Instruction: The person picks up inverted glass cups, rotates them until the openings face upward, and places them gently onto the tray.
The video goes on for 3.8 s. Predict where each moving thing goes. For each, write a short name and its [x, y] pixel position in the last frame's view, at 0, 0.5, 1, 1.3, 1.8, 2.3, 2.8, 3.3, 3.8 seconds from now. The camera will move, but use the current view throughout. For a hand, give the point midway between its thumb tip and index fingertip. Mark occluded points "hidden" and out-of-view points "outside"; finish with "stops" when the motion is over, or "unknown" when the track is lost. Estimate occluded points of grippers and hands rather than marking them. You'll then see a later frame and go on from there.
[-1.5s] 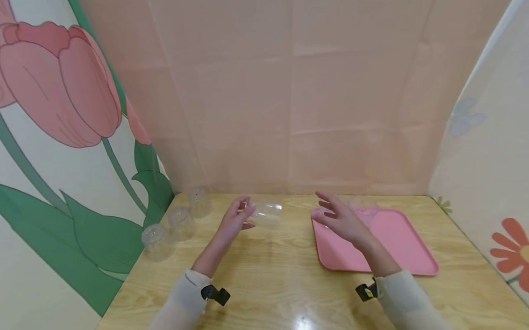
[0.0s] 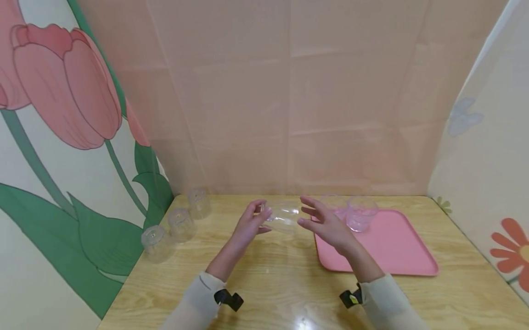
clear glass cup: [282, 217] [285, 216] [286, 215] [288, 214] [288, 214] [289, 215] [291, 214] [295, 215] hidden

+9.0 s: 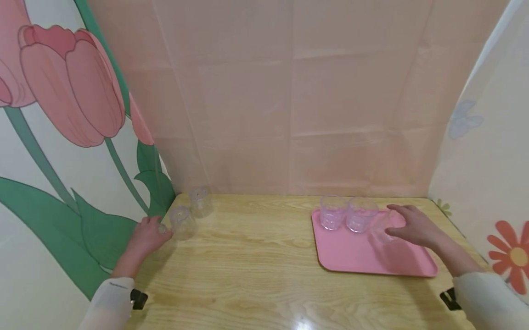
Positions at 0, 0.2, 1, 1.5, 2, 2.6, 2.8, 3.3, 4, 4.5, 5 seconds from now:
right hand: [396, 219] [396, 218] [395, 214] [394, 212] [391, 210] stops

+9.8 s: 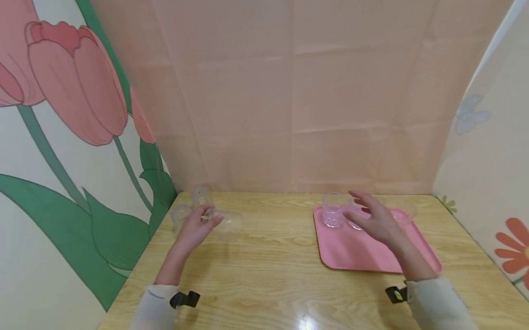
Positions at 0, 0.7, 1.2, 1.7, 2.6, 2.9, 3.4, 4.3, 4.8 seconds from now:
clear glass cup: [224, 223] [233, 224] [241, 224] [248, 224] [258, 225] [260, 225] [265, 225] [274, 224] [276, 224]
left hand: [227, 210] [236, 210] [244, 211] [250, 212] [260, 212] [262, 212] [266, 212] [275, 213] [279, 213]
right hand: [357, 202] [348, 206] [340, 207] [333, 210] [324, 214] [321, 216] [317, 216] [308, 219] [305, 218]

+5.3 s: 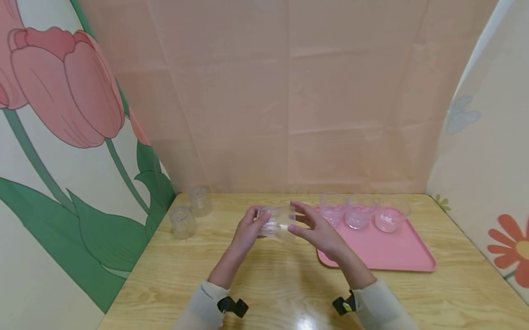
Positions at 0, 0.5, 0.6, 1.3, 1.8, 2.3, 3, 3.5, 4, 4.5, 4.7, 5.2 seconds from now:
clear glass cup: [276, 222] [279, 222] [279, 222] [281, 222] [282, 222] [284, 221] [287, 222] [292, 226] [299, 228] [307, 229] [309, 230] [315, 231]
left hand: [278, 212] [281, 211] [281, 211] [282, 212] [283, 212] [283, 211] [278, 212] [274, 213] [267, 215] [261, 216] [258, 216] [253, 215]
right hand: [300, 215] [299, 214] [299, 214] [299, 215] [299, 215] [301, 214] [306, 215] [310, 216] [316, 218] [322, 219] [325, 219] [329, 220]

